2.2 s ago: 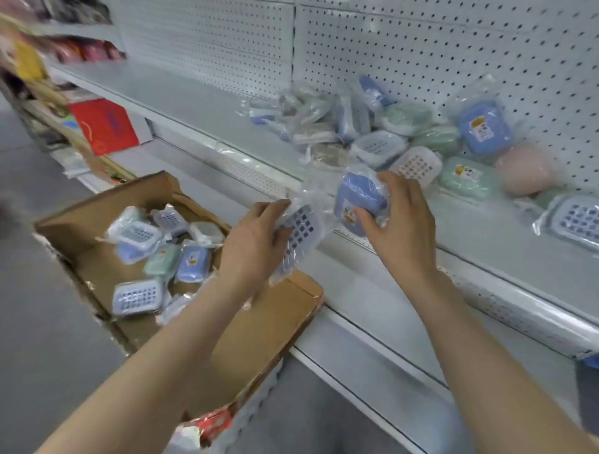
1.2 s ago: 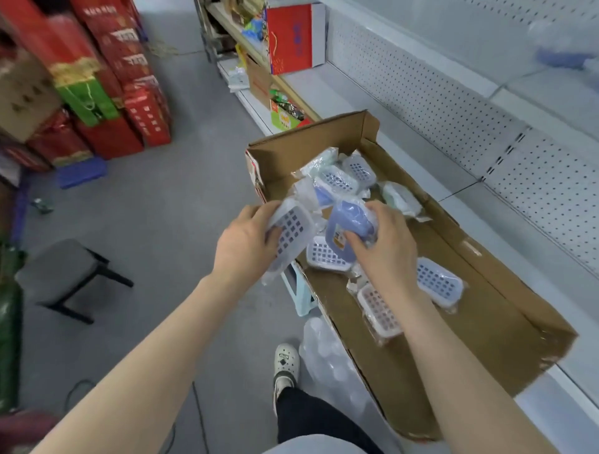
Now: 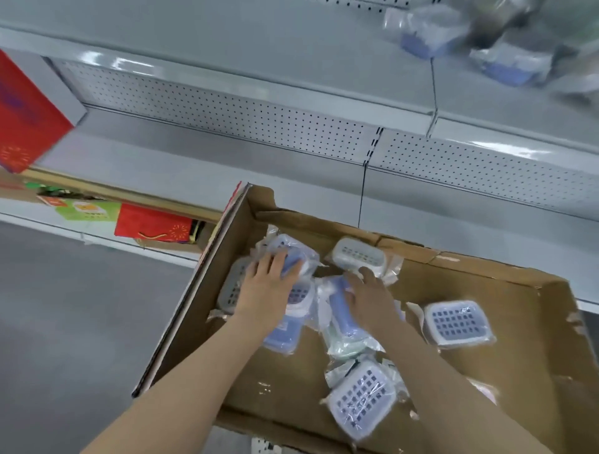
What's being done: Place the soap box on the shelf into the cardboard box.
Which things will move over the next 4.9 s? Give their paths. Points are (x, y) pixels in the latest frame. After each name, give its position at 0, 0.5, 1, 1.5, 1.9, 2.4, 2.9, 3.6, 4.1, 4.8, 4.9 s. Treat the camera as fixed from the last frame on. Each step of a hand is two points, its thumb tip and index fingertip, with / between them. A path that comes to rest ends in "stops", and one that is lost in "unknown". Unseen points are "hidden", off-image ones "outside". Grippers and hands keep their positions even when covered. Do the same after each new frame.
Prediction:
blue soap box with white grid base: (292, 255) (293, 272) stops
left hand: (278, 297)/(293, 260) (312, 301)/(317, 281) (535, 380)/(547, 347) outside outside outside outside outside outside outside outside
right hand: (350, 289)/(347, 271) (388, 316)/(388, 286) outside outside outside outside outside outside outside outside outside

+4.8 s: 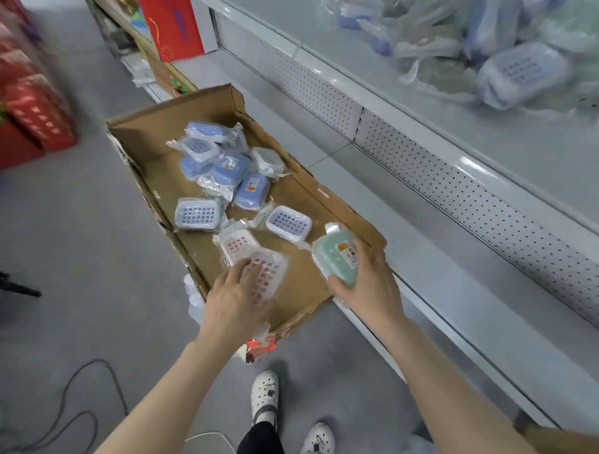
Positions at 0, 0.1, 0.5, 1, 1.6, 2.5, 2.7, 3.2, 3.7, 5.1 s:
pink soap box with white grid base: (263, 275) (260, 274) (277, 247) (281, 264) stops
green soap box with label: (338, 256) (328, 259) (325, 249) (328, 257) stops
blue soap box with white grid base: (524, 73) (524, 73) (524, 73) (524, 73) (524, 73) (524, 73) (530, 64) (490, 38) (267, 137) hidden
pale green soap box: (578, 26) (578, 26) (578, 26) (578, 26) (578, 26) (578, 26) (565, 27) outside (329, 153) (296, 200)
left hand: (273, 300)/(259, 266) (269, 297)/(257, 264) (279, 261)/(273, 232) (291, 241)/(289, 224) (382, 176)/(389, 150) (522, 99)/(523, 47) (514, 96)/(514, 50) (473, 80)/(463, 36) (274, 165)/(252, 140) (270, 180)/(265, 162)
right hand: (331, 278)/(356, 238) (321, 276)/(344, 240) (314, 258)/(332, 234) (329, 238)/(340, 216) (449, 200)/(473, 165) (587, 60)/outside (579, 59)/(594, 10) (592, 36)/outside (343, 174)/(351, 140) (318, 172)/(319, 158)

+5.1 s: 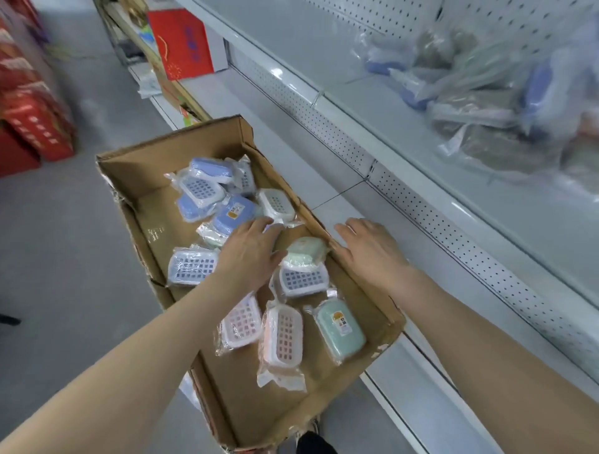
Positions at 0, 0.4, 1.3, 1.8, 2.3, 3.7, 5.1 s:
blue soap box with white grid base: (552, 95) (552, 95) (552, 95) outside (544, 166) (133, 218) (170, 185)
green soap box: outside outside outside outside outside (186, 214) (265, 191)
left hand: (280, 254)/(276, 230) (375, 232)/(380, 191) (574, 119)/(585, 50) outside (534, 171)/(571, 117) (68, 209)/(81, 185) (150, 162)/(161, 143)
right hand: (338, 246)/(339, 227) (456, 254)/(468, 220) outside outside outside (166, 223)/(189, 203) (200, 170)/(219, 159)

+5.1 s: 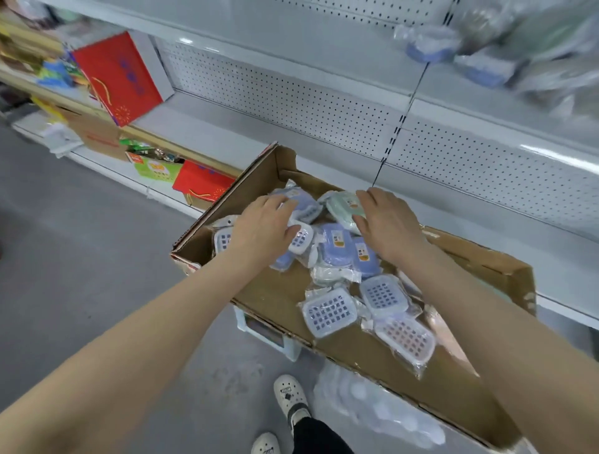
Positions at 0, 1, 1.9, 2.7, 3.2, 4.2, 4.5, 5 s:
blue soap box with label: outside outside outside outside outside (578, 305) (481, 355) (440, 350)
blue soap box with label: outside outside outside outside outside outside (518, 301) (452, 295)
left hand: (295, 228)/(290, 203) outside outside outside outside outside/(560, 284) (511, 388)/(470, 335) (457, 360)/(432, 316)
right hand: (357, 216)/(362, 196) outside outside outside outside outside (546, 304)/(538, 276) (481, 291)/(468, 270)

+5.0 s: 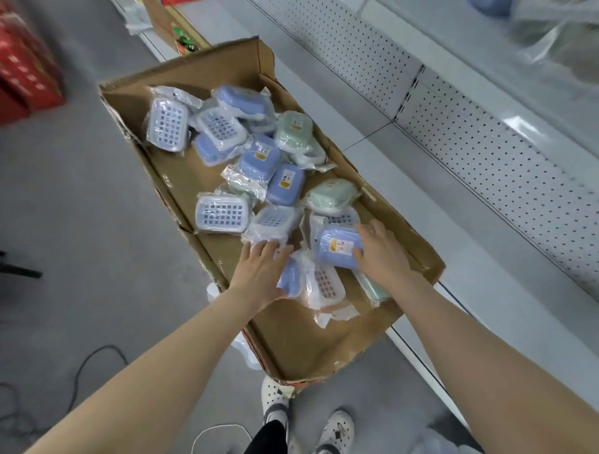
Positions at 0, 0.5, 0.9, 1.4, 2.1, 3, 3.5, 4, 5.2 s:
blue soap box with label: (285, 278) (269, 296) stops
blue soap box with label: (340, 246) (362, 249) stops
gray-beige soap box: outside outside outside outside outside (568, 176) (275, 235) (81, 178) (179, 154)
gray-beige soap box: outside outside outside outside outside outside (406, 212) (210, 157) (259, 139)
left hand: (289, 290)/(290, 242) (338, 249)/(345, 215) (534, 222)/(571, 179) outside outside (568, 243)/(569, 118) (288, 288)/(250, 187) (79, 206)/(67, 146) (184, 144)/(198, 123)
right hand: (357, 246)/(360, 223) (420, 251)/(426, 219) outside outside outside outside (389, 261)/(430, 195) (160, 170)/(198, 126) (225, 131)/(243, 116)

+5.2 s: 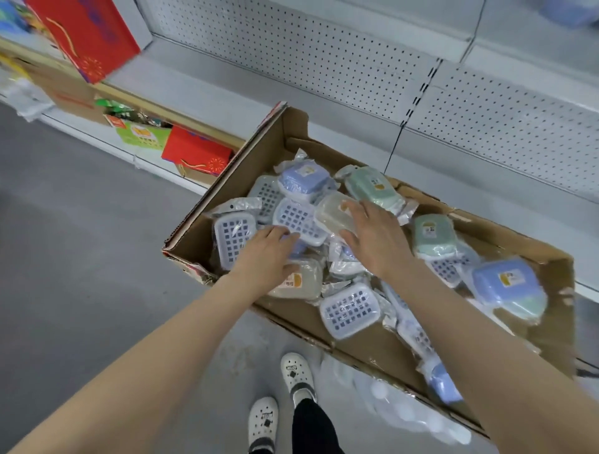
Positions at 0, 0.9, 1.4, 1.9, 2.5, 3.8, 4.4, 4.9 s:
pink soap box with label: outside outside outside outside outside outside outside (508, 360)
blue soap box with white grid base: outside outside outside outside outside outside outside (535, 293)
left hand: (298, 265)/(294, 232) outside outside outside outside outside outside (538, 389)/(500, 342)
right hand: (344, 233)/(351, 207) outside outside outside outside outside outside (542, 309)/(527, 263)

